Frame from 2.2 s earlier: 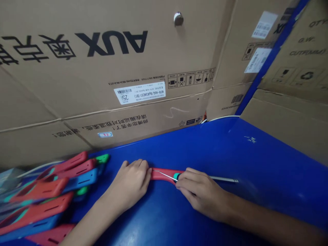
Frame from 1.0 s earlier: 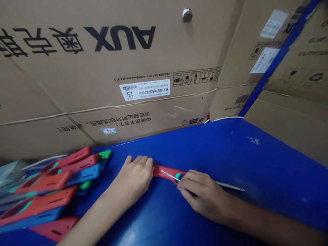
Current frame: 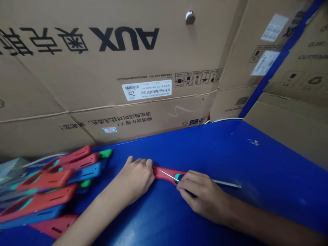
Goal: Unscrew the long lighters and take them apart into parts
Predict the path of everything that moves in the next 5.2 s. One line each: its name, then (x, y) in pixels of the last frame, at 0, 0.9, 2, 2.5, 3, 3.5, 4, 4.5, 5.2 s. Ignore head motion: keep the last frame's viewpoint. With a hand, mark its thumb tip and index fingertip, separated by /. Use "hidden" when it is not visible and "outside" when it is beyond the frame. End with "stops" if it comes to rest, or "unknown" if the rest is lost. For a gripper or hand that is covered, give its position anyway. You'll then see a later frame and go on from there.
red long lighter body: (168, 175) (167, 175) (182, 198) (176, 189) (164, 196) (153, 198) (156, 205) stops
small clear-handled screwdriver: (177, 180) (177, 179) (247, 124) (264, 141) (233, 154) (183, 174) (172, 195) (172, 198) (171, 191)
green plastic collar: hidden hidden (184, 165) (192, 164) (188, 177) (180, 182) hidden hidden hidden
green lighter trigger: (177, 177) (177, 176) (185, 187) (184, 181) (174, 191) (163, 195) (167, 202) (167, 200) (168, 197)
metal nozzle tube with wires: (224, 183) (220, 177) (187, 150) (202, 153) (204, 168) (190, 178) (210, 180) (208, 179) (205, 175)
left hand: (151, 169)/(148, 174) (148, 167)/(146, 173) (183, 210)/(184, 188) (177, 195)/(181, 185) (160, 203)/(162, 191) (142, 210)/(146, 195) (144, 216)/(150, 201) (145, 215)/(148, 200) (137, 219)/(144, 203)
right hand: (181, 186)/(178, 195) (180, 186)/(177, 193) (239, 133)/(237, 136) (257, 138)/(257, 139) unknown

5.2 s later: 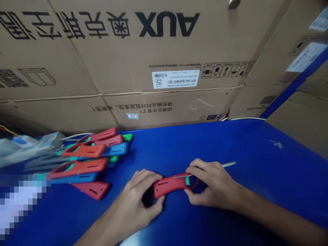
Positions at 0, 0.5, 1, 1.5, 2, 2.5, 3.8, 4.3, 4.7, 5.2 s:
red long lighter body: (175, 183) (172, 185) (170, 179) (170, 188) (172, 194) (178, 197) (181, 203) (179, 217) (178, 221) (177, 222)
small clear-handled screwdriver: (190, 176) (178, 187) (175, 177) (180, 186) (183, 189) (194, 200) (196, 197) (188, 207) (185, 208) (185, 212)
green plastic collar: hidden hidden hidden hidden hidden hidden (165, 168) (170, 169) (172, 171) (169, 170)
metal nozzle tube with wires: (227, 165) (230, 166) (229, 169) (223, 174) (220, 173) (213, 162) (154, 140) (166, 146) (169, 148) (165, 147)
left hand: (160, 194)/(166, 182) (167, 193)/(173, 182) (165, 186)/(164, 177) (153, 193)/(164, 178) (157, 204)/(166, 184) (167, 221)/(174, 192) (177, 194)/(176, 183) (188, 211)/(184, 194) (190, 214)/(187, 198) (187, 208)/(184, 196)
right hand: (190, 188)/(185, 175) (178, 192)/(179, 183) (170, 188)/(169, 177) (172, 194)/(170, 182) (175, 207)/(175, 188) (180, 206)/(181, 192) (185, 223)/(183, 197) (178, 219)/(178, 206) (175, 229)/(172, 208) (176, 227)/(170, 209)

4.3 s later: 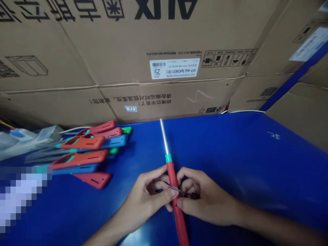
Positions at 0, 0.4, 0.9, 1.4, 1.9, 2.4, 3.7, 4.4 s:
red long lighter body: (177, 202) (176, 205) (174, 206) (175, 209) (178, 207) (175, 206) (168, 217) (148, 188)
small clear-handled screwdriver: (186, 193) (183, 194) (183, 197) (180, 189) (181, 189) (179, 192) (199, 163) (207, 145)
green plastic collar: (169, 159) (169, 161) (166, 160) (169, 163) (170, 162) (172, 161) (179, 185) (157, 157)
metal nozzle tube with wires: (165, 137) (167, 139) (164, 138) (169, 140) (168, 140) (171, 139) (207, 147) (170, 136)
left hand: (185, 196)/(182, 181) (188, 198)/(185, 185) (184, 194)/(182, 184) (187, 200)/(179, 194) (187, 201)/(186, 189) (183, 198)/(185, 188) (191, 198)/(190, 225) (164, 171)/(162, 184)
right hand: (176, 204)/(176, 192) (173, 212)/(171, 194) (173, 211)/(168, 196) (171, 207)/(166, 194) (173, 205)/(171, 194) (175, 207)/(173, 192) (169, 175)/(188, 176) (205, 149)/(204, 142)

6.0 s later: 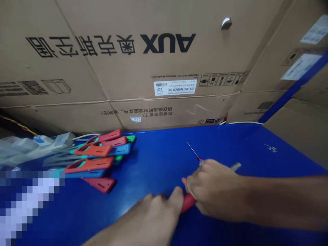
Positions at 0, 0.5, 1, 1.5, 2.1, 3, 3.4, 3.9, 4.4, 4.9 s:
red long lighter body: (187, 203) (168, 195) (151, 188) (145, 195) (174, 198) (179, 201) (180, 205) (179, 204) (179, 207) (180, 211)
green plastic collar: (199, 186) (202, 154) (208, 143) (205, 137) (198, 134) stops
metal nozzle tube with wires: (235, 168) (202, 165) (178, 163) (172, 155) (162, 146) (167, 146) (168, 149) (168, 149) (168, 151) (173, 152)
right hand: (192, 196)/(195, 196) (207, 147)/(215, 151) (198, 153)/(195, 147) (194, 139)/(199, 142) (180, 203)/(176, 189) (178, 204)/(167, 188) (178, 212)/(167, 187) (179, 214)/(169, 193) (180, 209)/(170, 193) (179, 193)/(181, 194)

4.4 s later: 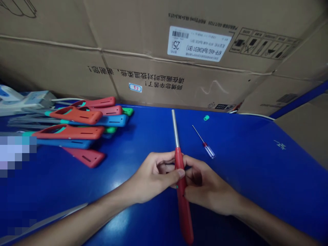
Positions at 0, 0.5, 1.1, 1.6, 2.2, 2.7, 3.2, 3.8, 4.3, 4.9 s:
red long lighter body: (182, 193) (188, 201) (198, 211) (186, 185) (167, 203) (178, 189) (177, 188) (170, 205) (169, 202) (179, 189)
red lighter casing half: hidden hidden hidden hidden (152, 188) (174, 155) stops
green lighter trigger: hidden hidden hidden hidden (180, 183) (181, 180) (181, 179) (182, 177) (182, 177) (171, 159)
metal nozzle tube with wires: (175, 128) (182, 130) (201, 140) (201, 148) (202, 145) (209, 145) (208, 146) (207, 146) (208, 145) (211, 142)
clear lighter gas tank: hidden hidden hidden hidden (158, 212) (167, 197) (162, 204) (155, 214) (154, 206) (163, 192)
left hand: (194, 174)/(199, 165) (197, 181)/(204, 173) (197, 199)/(204, 180) (186, 181)/(194, 174) (168, 152)/(170, 145) (173, 197)/(176, 180) (174, 186)/(179, 180) (177, 175)/(182, 176) (177, 180)/(179, 176) (171, 192)/(165, 184)
right hand: (182, 196)/(172, 176) (184, 178)/(185, 179) (195, 171)/(198, 171) (192, 171)/(190, 166) (192, 167)/(190, 160) (195, 156)/(192, 158) (192, 157)/(191, 160) (190, 157)/(190, 160) (194, 158)/(191, 159) (198, 153)/(195, 155)

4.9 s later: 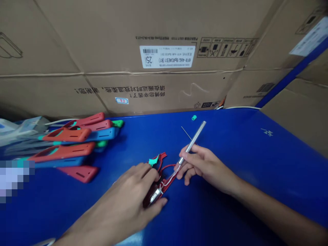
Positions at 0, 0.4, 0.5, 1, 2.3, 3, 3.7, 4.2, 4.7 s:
red long lighter body: (162, 189) (163, 177) (164, 176) (165, 178) (149, 165) stops
metal nozzle tube with wires: (193, 141) (198, 140) (200, 139) (202, 139) (212, 165) (209, 163) (207, 163) (207, 164) (207, 161)
clear lighter gas tank: (155, 196) (152, 184) (153, 182) (152, 178) hidden (148, 190) (155, 185) (155, 186) (148, 183)
left hand: (162, 194)/(157, 188) (157, 184)/(155, 187) (158, 182)/(156, 185) (163, 174)/(165, 178) (167, 198)/(170, 200) (155, 190)/(160, 185) (155, 190)/(160, 187) (154, 189)/(161, 189) (149, 186)/(153, 185)
right hand: (180, 153)/(181, 155) (182, 149)/(184, 152) (184, 149)/(185, 151) (186, 151)/(185, 152) (204, 177)/(203, 182) (171, 191)/(166, 186) (169, 185)/(170, 191) (170, 189)/(174, 199) (170, 186)/(171, 193)

